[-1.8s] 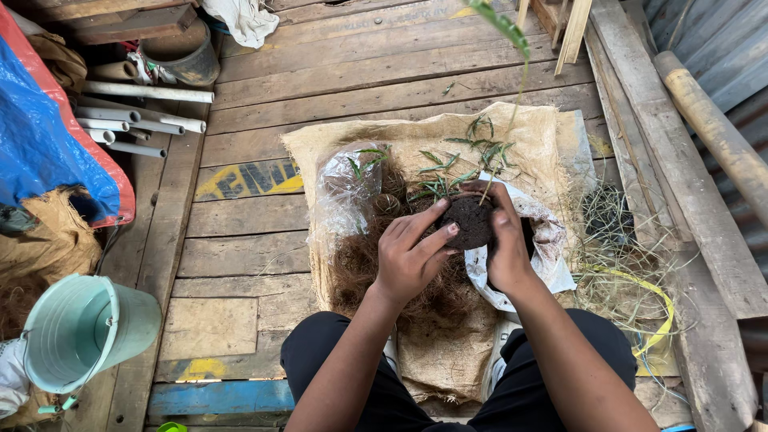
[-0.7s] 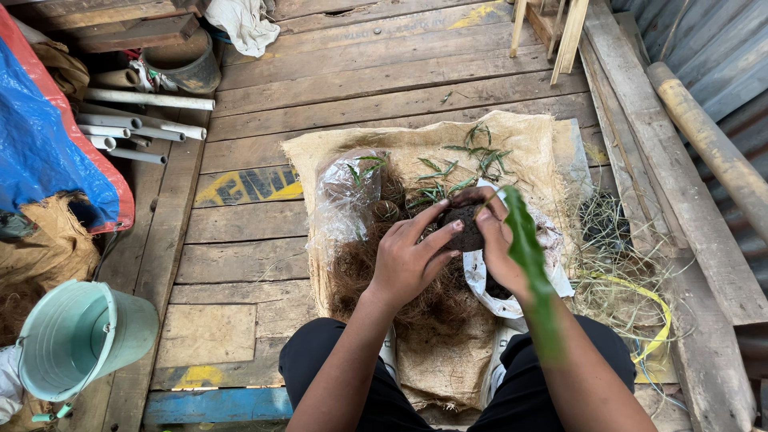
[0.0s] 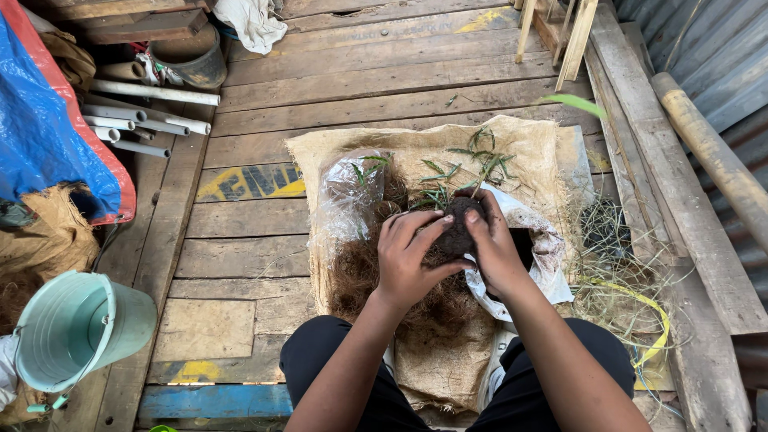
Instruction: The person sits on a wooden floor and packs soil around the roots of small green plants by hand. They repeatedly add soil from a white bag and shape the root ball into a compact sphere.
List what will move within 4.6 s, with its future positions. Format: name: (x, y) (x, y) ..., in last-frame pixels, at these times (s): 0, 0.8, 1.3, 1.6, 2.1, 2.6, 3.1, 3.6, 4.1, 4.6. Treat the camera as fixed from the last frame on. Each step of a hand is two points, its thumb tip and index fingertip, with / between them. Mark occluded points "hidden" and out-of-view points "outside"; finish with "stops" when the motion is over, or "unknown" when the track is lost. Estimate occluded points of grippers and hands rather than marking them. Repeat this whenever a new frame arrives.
dark soil ball with green seedling: (454, 230) (456, 230) (451, 247) (446, 236) (442, 232) (450, 234) (454, 233) (455, 229) (462, 215) (460, 219)
left hand: (469, 267)/(445, 222) (464, 263)/(445, 227) (467, 282)/(424, 212) (468, 272)/(425, 205) (466, 265)/(435, 214) (465, 266)/(447, 213) (463, 264)/(453, 213) (460, 261)/(443, 209) (462, 251)/(445, 215) (458, 251)/(449, 220)
right hand: (471, 209)/(462, 199) (474, 232)/(455, 206) (474, 238)/(456, 217) (473, 230)/(455, 211) (462, 236)/(452, 208) (471, 216)/(456, 199) (480, 203)/(458, 199) (484, 202)/(459, 200) (489, 203)/(470, 192) (467, 224)/(462, 196)

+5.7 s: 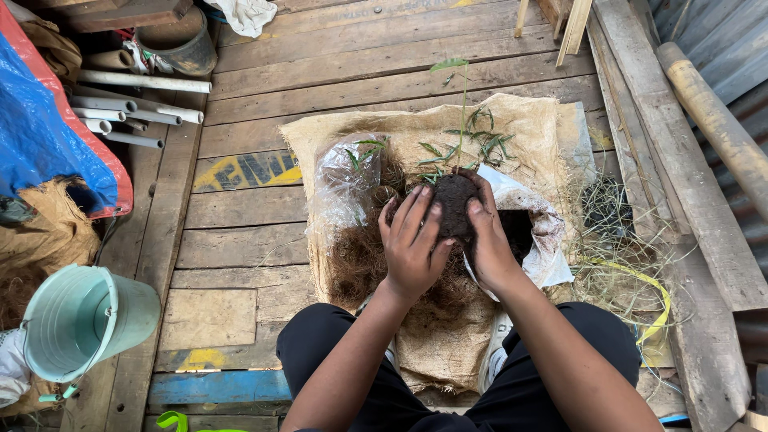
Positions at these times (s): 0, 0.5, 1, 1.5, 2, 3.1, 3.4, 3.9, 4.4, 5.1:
dark soil ball with green seedling: (455, 205) (448, 202) (450, 201) (433, 206) (434, 217) (451, 240) (450, 240) (440, 223) (456, 224) (460, 223)
left hand: (448, 234)/(439, 203) (443, 228)/(436, 196) (460, 242)/(427, 190) (439, 231)/(405, 197) (439, 239)/(415, 203) (455, 253)/(451, 246) (455, 251)/(446, 249) (451, 245)/(430, 205) (457, 253)/(446, 213) (456, 246)/(449, 217)
right hand: (473, 198)/(461, 176) (463, 208)/(455, 175) (460, 206)/(461, 177) (454, 204)/(451, 186) (432, 233)/(442, 197) (470, 221)/(451, 211) (467, 226)/(461, 202) (456, 222)/(450, 200) (486, 207)/(455, 200) (490, 212)/(462, 201)

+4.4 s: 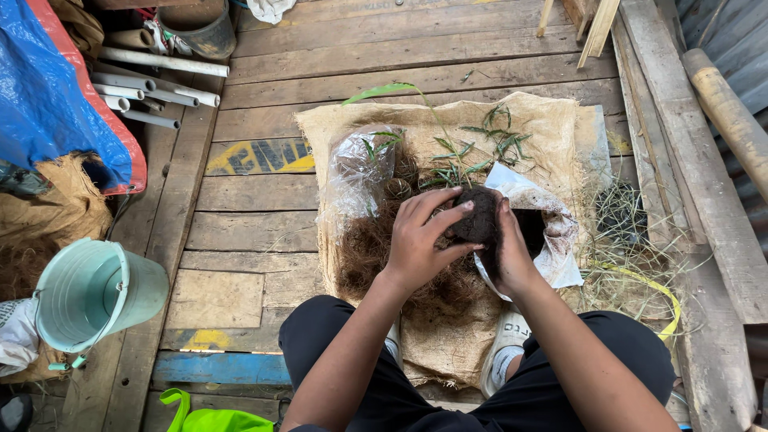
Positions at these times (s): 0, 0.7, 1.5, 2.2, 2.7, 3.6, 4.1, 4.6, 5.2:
dark soil ball with green seedling: (475, 217) (480, 217) (479, 217) (478, 216) (474, 206) (440, 212) (462, 218) (450, 219) (421, 220)
left hand: (476, 247)/(467, 205) (475, 239)/(470, 210) (478, 244)/(472, 209) (467, 235)/(465, 216) (472, 241)/(456, 202) (460, 211)/(445, 195) (461, 200)/(465, 196) (409, 204)/(446, 174) (350, 189)/(396, 141)
right hand: (507, 202)/(475, 194) (512, 207)/(482, 196) (516, 206)/(482, 191) (489, 217)/(481, 191) (473, 216)/(482, 184) (521, 179)/(474, 165) (542, 176)/(495, 150) (521, 209)/(472, 148) (460, 240)/(440, 172)

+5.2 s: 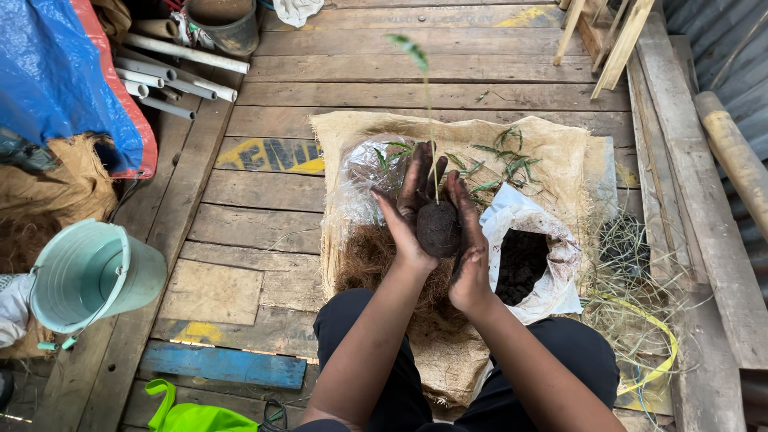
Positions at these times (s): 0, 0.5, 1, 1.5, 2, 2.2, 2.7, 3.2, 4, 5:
dark soil ball with green seedling: (438, 229) (458, 231) (460, 232) (495, 231) (488, 232) (501, 235) (482, 244) (482, 239) (480, 248) (466, 250)
left hand: (368, 192)/(418, 149) (372, 198)/(410, 154) (385, 196)/(437, 160) (432, 241)/(472, 175) (461, 244)/(458, 174) (494, 232)/(501, 200) (479, 211)/(485, 212) (451, 216)/(480, 208) (484, 237)/(486, 228) (431, 246)/(423, 184)
right hand: (480, 253)/(462, 183) (472, 198)/(470, 188) (475, 213)/(462, 207) (539, 217)/(507, 177) (539, 225)/(500, 170) (582, 223)/(545, 161) (569, 222)/(532, 172) (569, 229)/(524, 183) (552, 233)/(512, 186) (488, 233)/(459, 192)

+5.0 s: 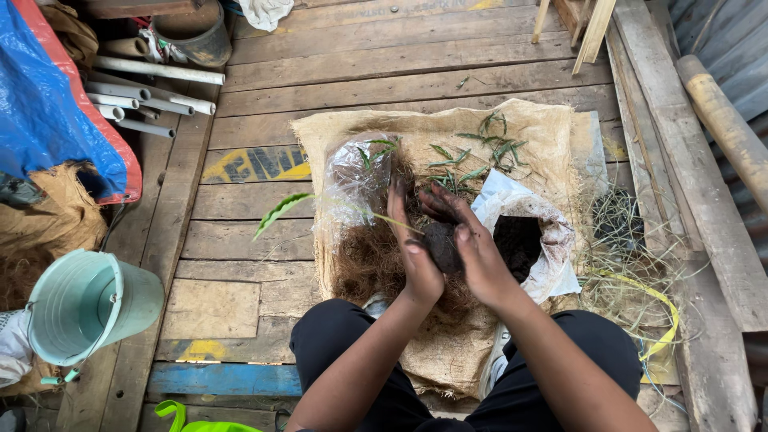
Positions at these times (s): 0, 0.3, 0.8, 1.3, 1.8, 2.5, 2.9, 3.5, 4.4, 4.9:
dark soil ball with green seedling: (444, 246) (443, 235) (441, 236) (447, 243) (430, 239) (449, 244) (446, 241) (457, 233) (455, 235) (455, 253)
left hand: (408, 245)/(397, 184) (386, 214)/(419, 187) (392, 213)/(437, 218) (398, 221)/(450, 219) (342, 221)/(387, 175) (374, 216)/(427, 173) (369, 205)/(438, 171) (382, 218)/(417, 172) (415, 267)/(433, 194) (400, 226)/(450, 198)
right hand: (462, 227)/(434, 188) (439, 230)/(448, 199) (447, 240)/(447, 196) (462, 221)/(461, 188) (426, 253)/(460, 191) (457, 227)/(446, 222) (460, 228)/(443, 217) (474, 210)/(468, 207) (492, 211)/(471, 207) (461, 236)/(451, 229)

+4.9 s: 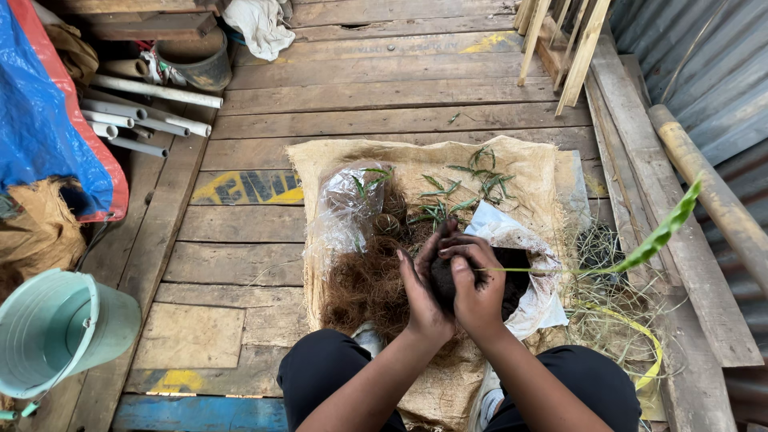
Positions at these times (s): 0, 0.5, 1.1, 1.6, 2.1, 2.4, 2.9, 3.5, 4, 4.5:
dark soil ball with green seedling: (450, 277) (459, 274) (473, 265) (443, 267) (441, 269) (430, 274) (453, 251) (420, 254) (430, 261) (428, 260)
left hand: (398, 249)/(446, 224) (443, 251)/(461, 254) (466, 283)/(458, 226) (444, 260)/(450, 234) (447, 260)/(439, 214) (427, 264)/(416, 203) (426, 247)/(442, 231) (391, 226)/(413, 228) (417, 230)/(431, 236) (410, 241)/(434, 236)
right hand: (456, 260)/(446, 254) (469, 253)/(467, 229) (500, 245)/(473, 237) (480, 291)/(458, 231) (455, 262)/(458, 225) (435, 280)/(432, 248) (448, 256)/(460, 230) (440, 277)/(441, 248) (431, 285)/(436, 256) (438, 277)/(448, 256)

